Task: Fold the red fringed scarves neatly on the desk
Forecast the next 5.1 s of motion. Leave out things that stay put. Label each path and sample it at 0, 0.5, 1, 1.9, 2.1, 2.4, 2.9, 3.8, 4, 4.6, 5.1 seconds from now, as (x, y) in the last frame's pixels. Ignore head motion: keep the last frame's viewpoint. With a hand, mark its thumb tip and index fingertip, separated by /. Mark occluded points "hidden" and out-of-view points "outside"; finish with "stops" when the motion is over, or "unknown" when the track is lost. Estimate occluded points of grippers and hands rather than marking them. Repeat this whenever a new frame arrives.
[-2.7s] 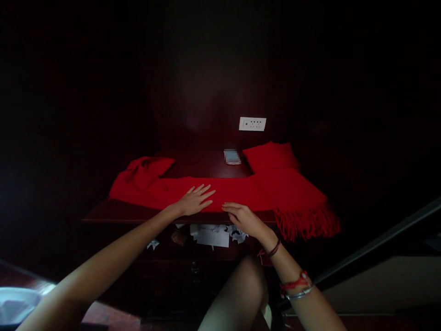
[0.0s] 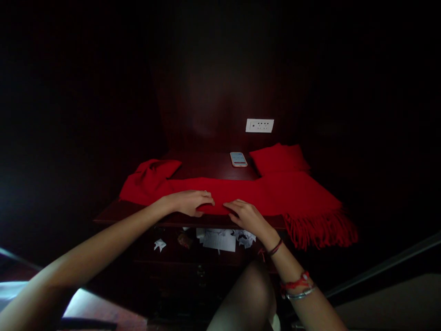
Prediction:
long red fringed scarf: (224, 193) (225, 192) (225, 196) (234, 193) (233, 194) (229, 196) (225, 196) (226, 196) (224, 197) (224, 197) (235, 197)
left hand: (204, 209)/(216, 205) (210, 203)/(212, 205) (193, 207)/(207, 212) (226, 209)/(234, 198) (226, 211)/(234, 198) (210, 200)/(220, 191) (186, 197)/(193, 202) (200, 204)/(210, 208) (183, 200)/(188, 206) (185, 204)/(190, 210) (223, 203)/(229, 196)
right hand: (231, 214)/(222, 205) (230, 206)/(227, 208) (238, 215)/(231, 214) (239, 210)/(236, 212) (238, 203)/(239, 191) stops

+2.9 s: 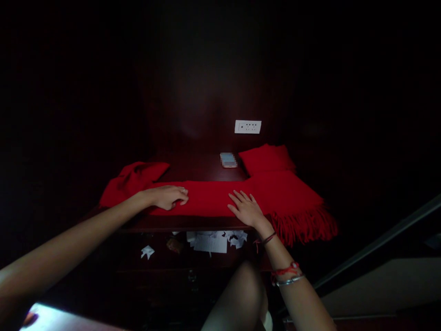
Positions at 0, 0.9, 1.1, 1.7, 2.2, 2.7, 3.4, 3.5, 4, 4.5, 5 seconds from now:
long red fringed scarf: (215, 198) (216, 197) (214, 198) (214, 199) (225, 198) (226, 198) (223, 198) (223, 197) (222, 194) (221, 198) (230, 198)
left hand: (175, 200)/(182, 205) (189, 207)/(199, 210) (171, 204)/(177, 209) (173, 208)/(179, 213) (213, 204)/(219, 197) (215, 210)/(222, 198) (211, 215)/(217, 205) (207, 215)/(218, 211) (213, 207)/(212, 210) (194, 213)/(203, 217) (218, 207)/(224, 199)

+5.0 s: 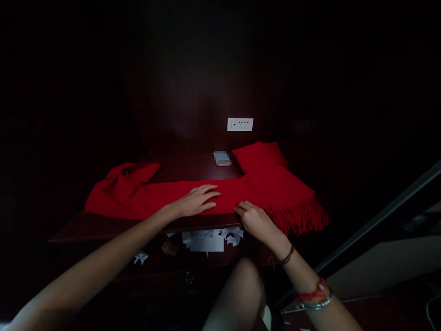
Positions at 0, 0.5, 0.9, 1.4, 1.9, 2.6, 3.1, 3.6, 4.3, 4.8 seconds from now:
long red fringed scarf: (224, 196) (213, 197) (205, 197) (205, 196) (198, 194) (200, 188) (225, 173) (263, 183) (265, 190) (254, 190)
left hand: (213, 206)/(218, 198) (201, 208)/(201, 193) (175, 194)/(173, 184) (172, 193)/(174, 184) (192, 185)/(195, 180) (193, 171)/(197, 166) (232, 148)/(236, 143) (276, 159)/(282, 156) (260, 192)/(261, 187) (237, 192)/(242, 188)
right hand: (239, 213)/(232, 210) (230, 211)/(232, 198) (227, 208)/(231, 196) (216, 200)/(221, 190) (201, 213)/(199, 211) (200, 205)/(195, 201) (258, 178)/(245, 174) (316, 185)/(304, 183) (309, 190)/(302, 191) (305, 190)/(300, 190)

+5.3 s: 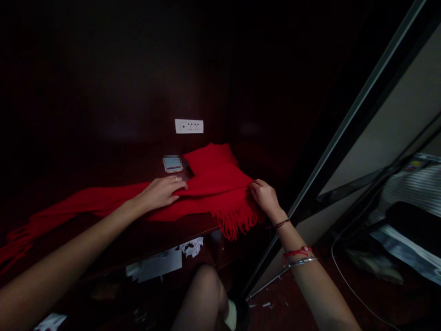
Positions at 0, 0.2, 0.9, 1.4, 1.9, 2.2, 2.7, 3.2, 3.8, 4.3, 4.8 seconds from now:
left hand: (180, 198)/(185, 196) (185, 216)/(191, 210) (180, 212)/(188, 212) (195, 207)/(201, 201) (191, 214)/(200, 213) (195, 205)/(199, 207) (198, 211)/(200, 208) (196, 220)/(197, 205) (215, 214)/(217, 212) (214, 220)/(220, 208) (192, 217)/(194, 213)
right hand: (252, 188)/(249, 189) (249, 190)/(245, 189) (245, 196)/(241, 194) (244, 190)/(240, 191) (245, 196)/(240, 195) (228, 199)/(223, 194) (225, 200)/(220, 201) (230, 205)/(224, 202) (237, 206)/(232, 197) (231, 199)/(229, 187) (214, 183)/(217, 171)

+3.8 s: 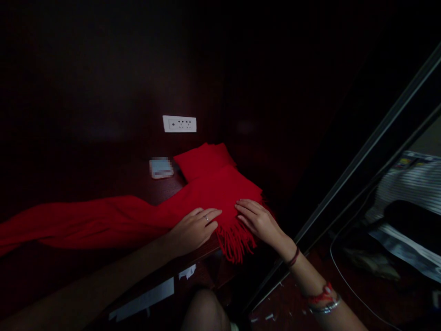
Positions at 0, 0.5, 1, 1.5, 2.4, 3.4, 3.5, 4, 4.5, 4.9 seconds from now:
long red fringed scarf: (200, 199) (200, 200) (193, 206) (185, 209) (166, 198) (173, 213) (173, 214) (175, 215) (167, 220) (173, 214)
left hand: (214, 229)/(216, 226) (213, 238)/(219, 221) (185, 236)/(187, 229) (151, 234)/(152, 230) outside (131, 240)/(148, 228) (120, 242)/(140, 232) (157, 218)/(164, 205) (140, 255)/(157, 230) (140, 237)/(157, 230)
right hand: (240, 218)/(234, 207) (232, 209)/(229, 194) (211, 191)/(214, 175) (211, 182)/(213, 172) (213, 181)/(214, 174) (212, 182)/(214, 174) (212, 182)/(214, 173) (194, 194)/(191, 185) (187, 222)/(181, 209) (196, 226)/(193, 225)

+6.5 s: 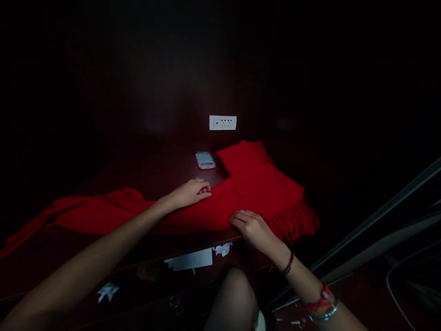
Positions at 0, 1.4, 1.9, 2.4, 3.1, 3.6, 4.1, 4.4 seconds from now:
long red fringed scarf: (220, 206) (216, 205) (208, 202) (203, 203) (207, 198) (210, 200) (213, 202) (215, 201)
left hand: (211, 197)/(209, 198) (168, 223)/(179, 219) (150, 225)/(171, 217) (148, 218)/(155, 214) (153, 218)/(154, 216) (149, 212)/(155, 213) (125, 215)/(128, 213) (118, 211)/(119, 205)
right hand: (234, 226)/(227, 222) (234, 223)/(228, 220) (205, 227)/(202, 224) (203, 228)/(202, 222) (195, 215)/(189, 215) (182, 219)/(182, 215) (179, 213)/(178, 215) (180, 206)/(179, 207)

